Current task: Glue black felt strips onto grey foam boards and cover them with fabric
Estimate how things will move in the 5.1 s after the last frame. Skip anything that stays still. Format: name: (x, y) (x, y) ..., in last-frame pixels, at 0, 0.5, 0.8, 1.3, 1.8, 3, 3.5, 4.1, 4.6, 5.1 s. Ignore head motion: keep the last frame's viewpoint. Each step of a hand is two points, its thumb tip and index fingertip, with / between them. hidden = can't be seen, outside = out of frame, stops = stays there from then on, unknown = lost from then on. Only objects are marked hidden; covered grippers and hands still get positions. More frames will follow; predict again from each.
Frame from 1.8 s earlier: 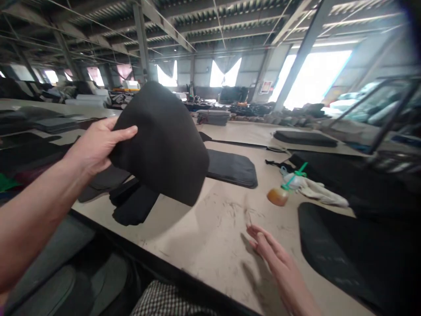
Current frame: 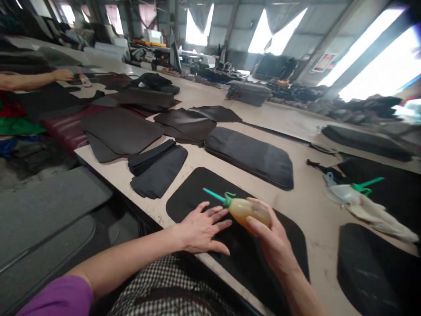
amber glue bottle with green nozzle: (249, 213) (200, 208) (193, 209) (204, 189) (225, 174) (403, 285) (405, 299) (354, 248) (276, 203) (226, 174)
left hand: (230, 254)/(233, 221) (228, 260)/(227, 222) (226, 253)/(228, 229) (225, 254)/(228, 222) (226, 253)/(230, 224) (223, 252)/(234, 230) (224, 252)/(234, 230) (225, 253)/(235, 229) (227, 254)/(232, 228) (227, 254)/(231, 225)
right hand: (250, 217)/(251, 202) (202, 215)/(211, 198) (196, 219)/(202, 199) (201, 191)/(210, 181) (220, 172)/(229, 166) (382, 276)/(406, 273) (418, 299)/(410, 291) (354, 249)/(364, 247) unknown

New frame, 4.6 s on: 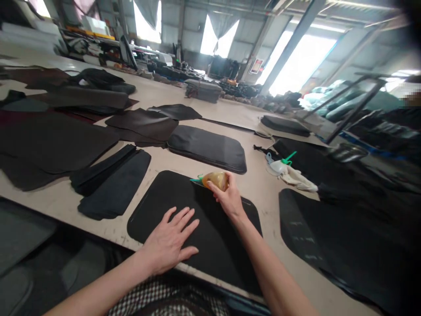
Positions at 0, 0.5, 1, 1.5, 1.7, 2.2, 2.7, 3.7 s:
amber glue bottle with green nozzle: (231, 189) (188, 173) (174, 193) (292, 219) (318, 239) (305, 227) (334, 274) (224, 275)
left hand: (197, 251)/(200, 223) (197, 251)/(198, 221) (197, 251)/(198, 221) (196, 252)/(200, 224) (198, 244)/(200, 224) (228, 259)/(233, 232) (227, 257)/(233, 232) (159, 207)/(167, 199)

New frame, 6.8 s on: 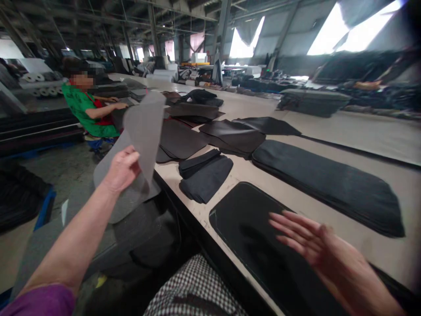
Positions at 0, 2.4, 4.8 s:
grey foam board: (141, 145) (282, 249) (308, 279)
left hand: (141, 155)/(145, 149) (239, 205)/(231, 191) (232, 213)/(236, 210)
right hand: (326, 223)/(289, 217) outside outside

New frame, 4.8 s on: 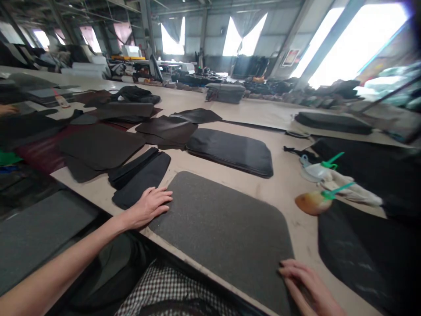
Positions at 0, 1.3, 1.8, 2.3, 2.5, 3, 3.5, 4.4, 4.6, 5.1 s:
amber glue bottle with green nozzle: (313, 203) (313, 203) (313, 203) (312, 200) (318, 198) (249, 192) (187, 197) (188, 184) (193, 177) (203, 173)
grey foam board: (224, 233) (217, 226) stops
left hand: (165, 207)/(171, 201) (199, 209)/(205, 192) unknown
right hand: (288, 281)/(283, 274) (253, 220)/(260, 204) (256, 222)/(251, 203) (302, 201)/(330, 200) (305, 195)/(328, 194) (243, 196)/(250, 181) (183, 199)/(191, 185) (184, 188)/(190, 174) (189, 179)/(195, 168) (196, 174)/(204, 165)

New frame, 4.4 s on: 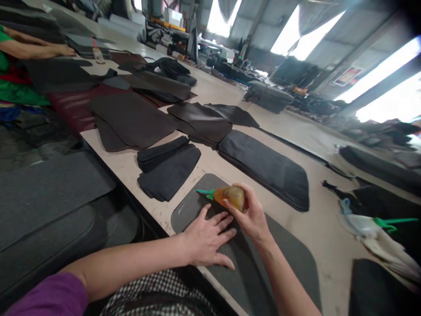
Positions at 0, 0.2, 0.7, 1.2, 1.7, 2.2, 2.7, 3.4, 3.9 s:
amber glue bottle with green nozzle: (230, 197) (236, 190) (252, 190) (285, 212) (378, 279) outside (264, 295) (254, 295) outside
left hand: (238, 271)/(239, 230) (238, 270)/(238, 230) (234, 237)/(234, 207) (230, 233)/(234, 211) (224, 228)/(233, 212) (224, 224)/(230, 211) (181, 210)/(177, 208) (173, 214)/(172, 214) (173, 213)/(170, 206)
right hand: (225, 201)/(233, 186) (231, 192)/(240, 180) (241, 189)/(252, 180) (267, 209)/(278, 198) (340, 262)/(356, 253) outside (244, 274)/(252, 251) (229, 269)/(238, 247) outside

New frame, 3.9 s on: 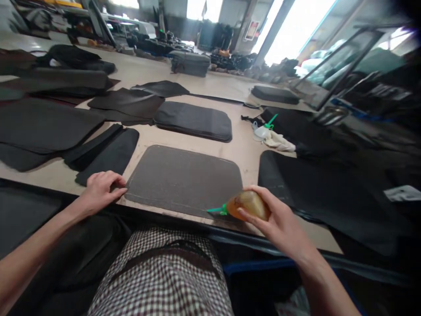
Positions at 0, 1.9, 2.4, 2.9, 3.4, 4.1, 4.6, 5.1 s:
amber glue bottle with green nozzle: (247, 206) (275, 153) (263, 150) (251, 146) stops
black felt strip: hidden hidden (131, 152) (124, 157) (140, 149) (208, 210) (220, 198) (217, 191)
left hand: (125, 188)/(121, 186) (158, 170)/(169, 167) (127, 154)/(135, 150) (124, 155)/(133, 156) (130, 174)/(142, 158) (199, 187)/(197, 189) (214, 157)/(209, 163) (215, 156)/(210, 157)
right hand: (240, 210)/(243, 192) (279, 151)/(278, 146) unknown

